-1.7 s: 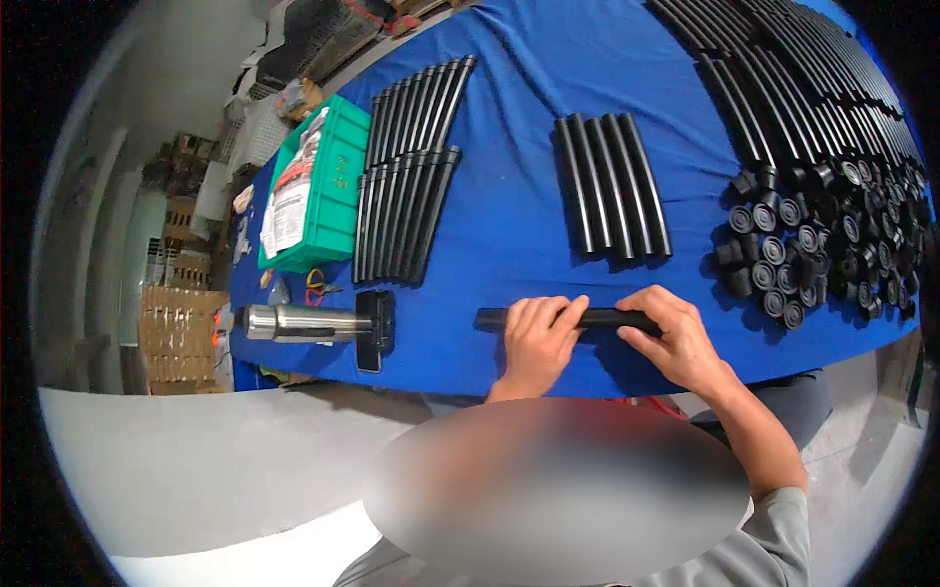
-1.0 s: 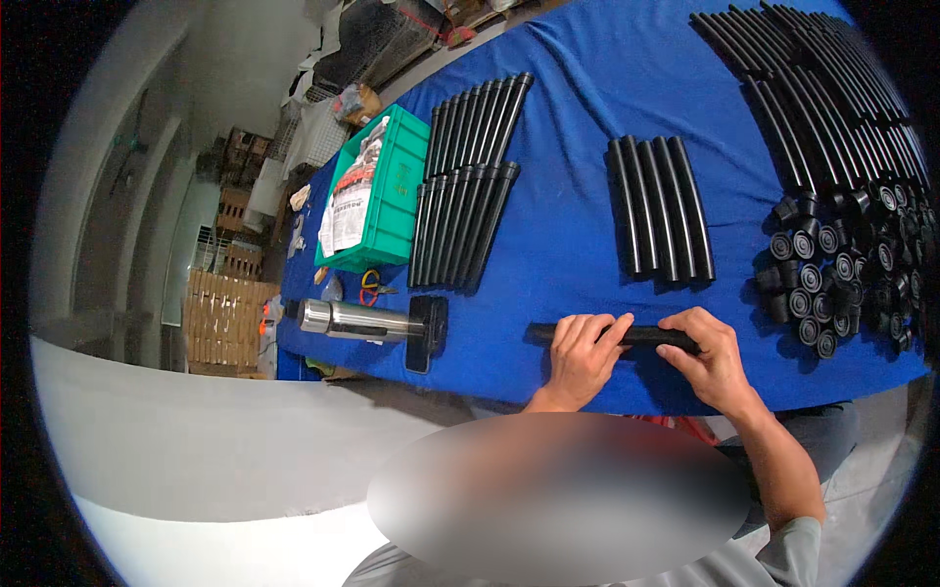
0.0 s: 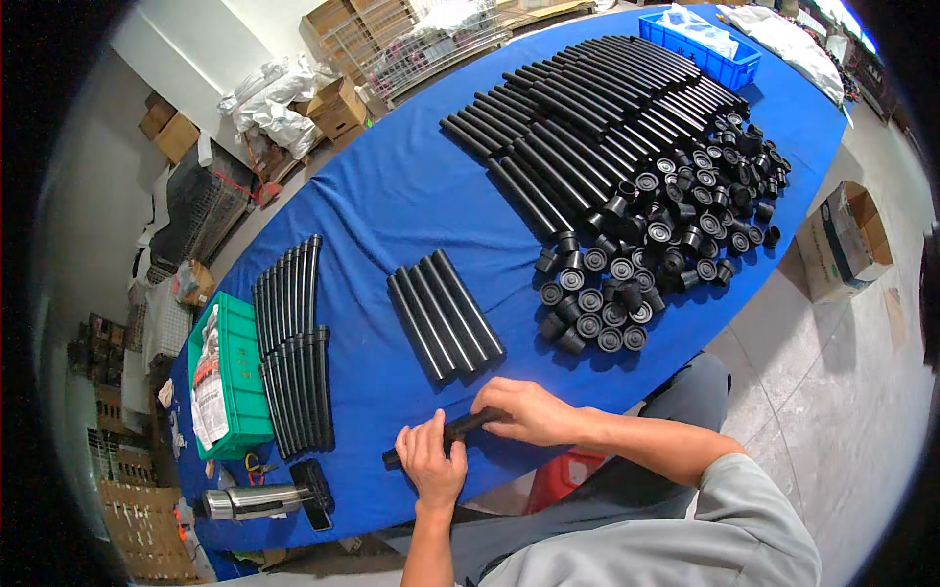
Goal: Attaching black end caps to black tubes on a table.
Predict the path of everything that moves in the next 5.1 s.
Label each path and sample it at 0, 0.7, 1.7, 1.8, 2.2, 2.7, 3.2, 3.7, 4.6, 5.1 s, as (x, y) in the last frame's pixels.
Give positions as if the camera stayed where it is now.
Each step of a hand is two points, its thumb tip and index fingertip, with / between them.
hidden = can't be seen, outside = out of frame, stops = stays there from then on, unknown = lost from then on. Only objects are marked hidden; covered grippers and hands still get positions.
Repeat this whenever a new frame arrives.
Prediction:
black tube with end cap: (446, 433) (455, 430) (458, 427) (457, 428) (459, 430) (461, 430) (465, 443) (467, 447) (466, 443) (459, 435)
left hand: (451, 438)/(439, 415) (460, 436)/(446, 415) (467, 434)/(452, 412) (466, 434)/(450, 412) (471, 436)/(454, 417) (403, 370)/(389, 344) (328, 252)/(325, 232) (319, 255)/(317, 233) (266, 284)/(258, 273) (340, 349)/(337, 327)
right hand: (490, 430)/(478, 410) (493, 423)/(485, 403) (496, 411)/(491, 393) (496, 409)/(491, 392) (499, 414)/(494, 396) (501, 414)/(499, 396) (508, 431)/(507, 411) (516, 436)/(513, 415) (512, 428)/(510, 409) (505, 417)/(504, 399)

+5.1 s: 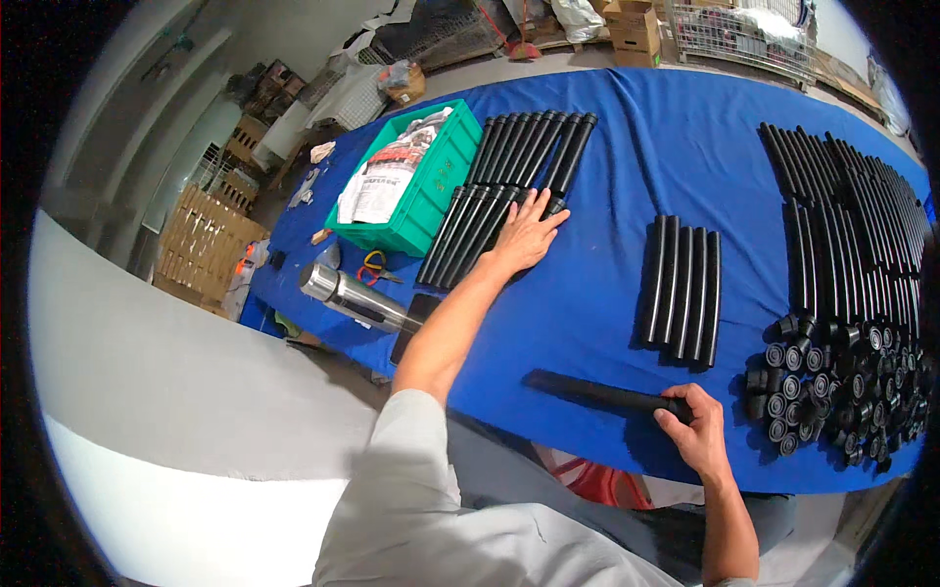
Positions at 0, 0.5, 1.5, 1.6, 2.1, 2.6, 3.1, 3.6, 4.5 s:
left hand: (555, 232)/(566, 213) (556, 224)/(568, 205) (536, 249)/(536, 222) (550, 250)/(550, 218) (550, 243)/(542, 211) (562, 170)/(544, 159) (548, 181)/(529, 173) (496, 169)/(481, 175) (492, 176)/(487, 168)

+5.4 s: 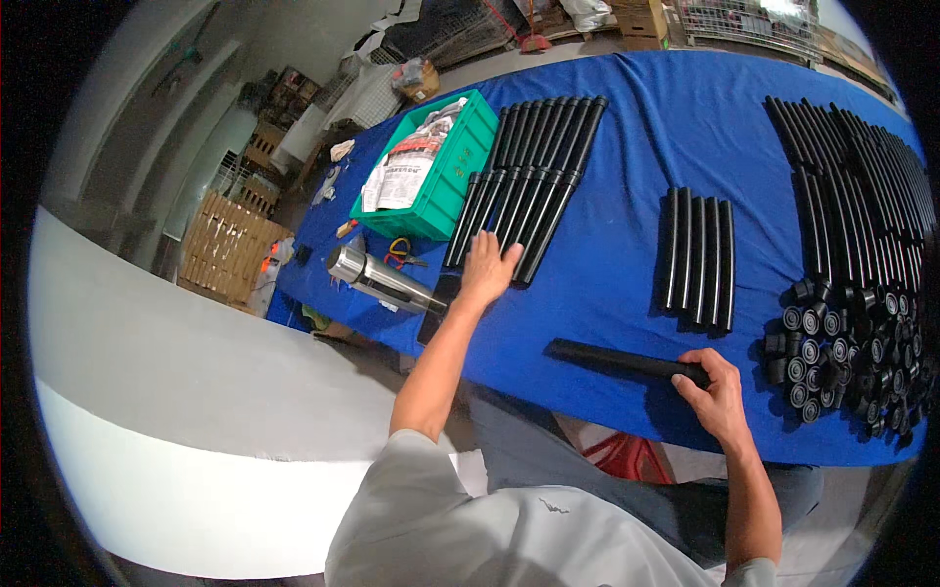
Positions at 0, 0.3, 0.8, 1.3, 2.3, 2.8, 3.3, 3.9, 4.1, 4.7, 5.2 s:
left hand: (512, 244)/(483, 229) (461, 237)/(457, 227) (452, 236)/(448, 222) (550, 240)/(552, 212) (597, 247)/(602, 216) (570, 221)/(565, 196) (573, 142)/(564, 133) (538, 161)/(543, 157) (538, 159)/(546, 153) (490, 157)/(485, 148) (478, 163)/(481, 151)

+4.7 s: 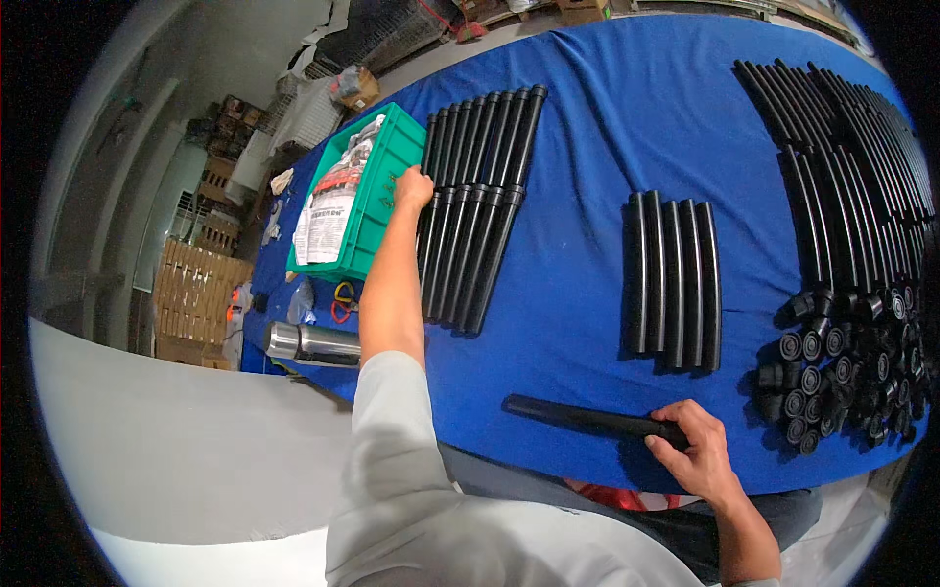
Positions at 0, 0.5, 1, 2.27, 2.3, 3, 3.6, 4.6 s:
black tube with end cap: (596, 420) (596, 419) (593, 422) (585, 402) (586, 403) (587, 408) (586, 404) (599, 403)
left hand: (422, 173)/(415, 162) (410, 181)/(412, 166) (439, 200)/(436, 184) (554, 397)/(566, 372) (556, 399)/(566, 373) (572, 410)/(575, 383) (571, 404)/(578, 379) (593, 406)/(596, 381)
right hand: (651, 442)/(660, 420) (652, 441)/(660, 419) (649, 441)/(658, 416) (641, 434)/(651, 404) (635, 436)/(646, 407) (631, 437)/(636, 412) (631, 442)/(642, 415) (650, 432)/(658, 405)

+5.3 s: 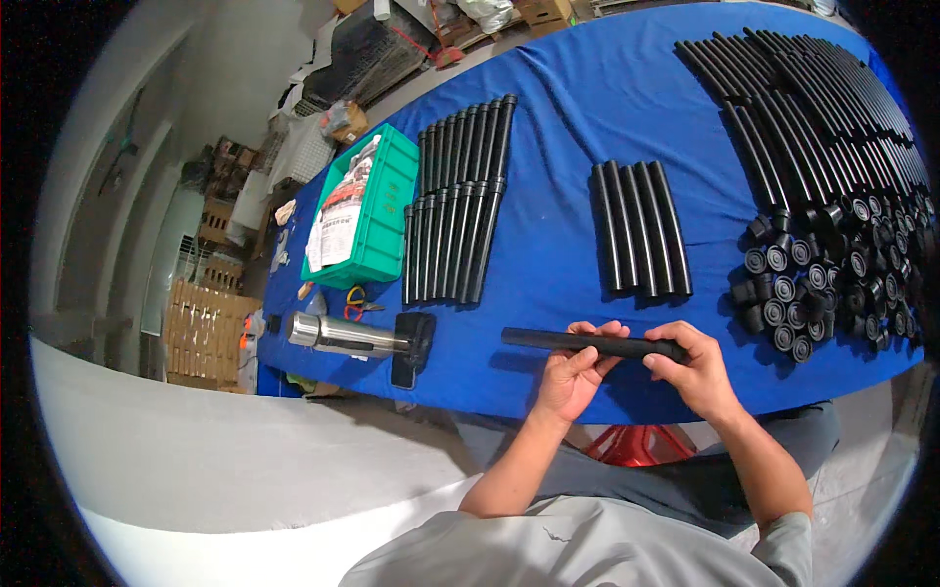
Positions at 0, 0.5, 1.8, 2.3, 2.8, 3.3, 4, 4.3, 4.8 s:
left hand: (590, 351)/(590, 328) (588, 350)/(587, 327) (588, 351)/(586, 328) (588, 349)/(586, 327) (591, 350)/(590, 331) (492, 309)/(496, 324) (406, 288)/(389, 280) (403, 280)/(384, 272) (517, 227)/(520, 204)
right hand: (649, 365)/(650, 340) (647, 359)/(653, 331) (648, 359)/(648, 336) (648, 364)/(651, 335) (649, 365)/(654, 341) (647, 357)/(639, 341) (637, 364)/(632, 347) (636, 363)/(631, 347) (634, 369)/(630, 354)

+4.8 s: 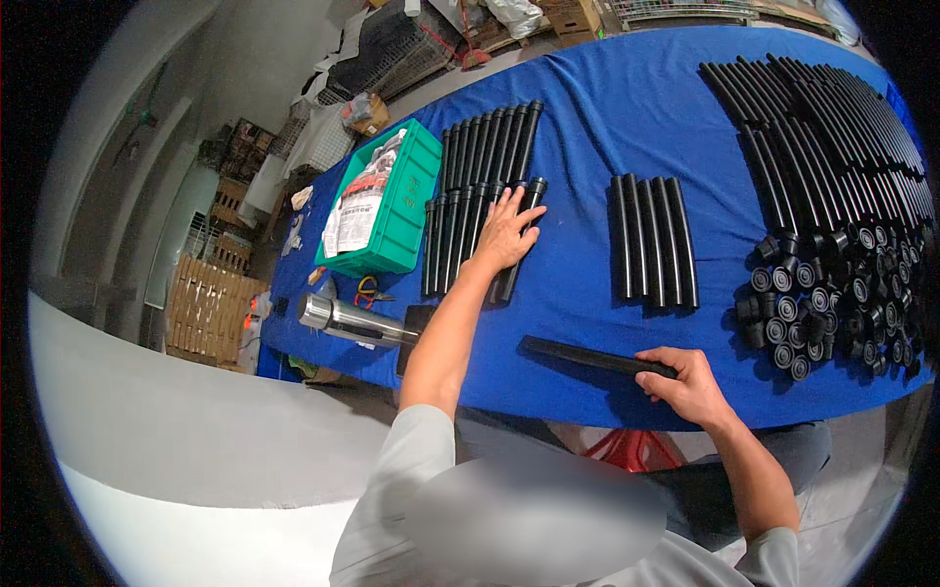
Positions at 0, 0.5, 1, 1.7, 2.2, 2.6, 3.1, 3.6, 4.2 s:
black tube with end cap: (602, 360) (604, 357) (604, 361) (601, 358) (603, 357) (605, 358) (607, 359) (605, 367) (616, 382)
left hand: (538, 230)/(543, 208) (526, 229)/(530, 207) (531, 228)/(529, 204) (457, 255)/(441, 235) (497, 305)/(501, 262) (495, 301)/(498, 259) (572, 353)/(574, 308) (608, 383)/(624, 349) (620, 393)/(620, 360)

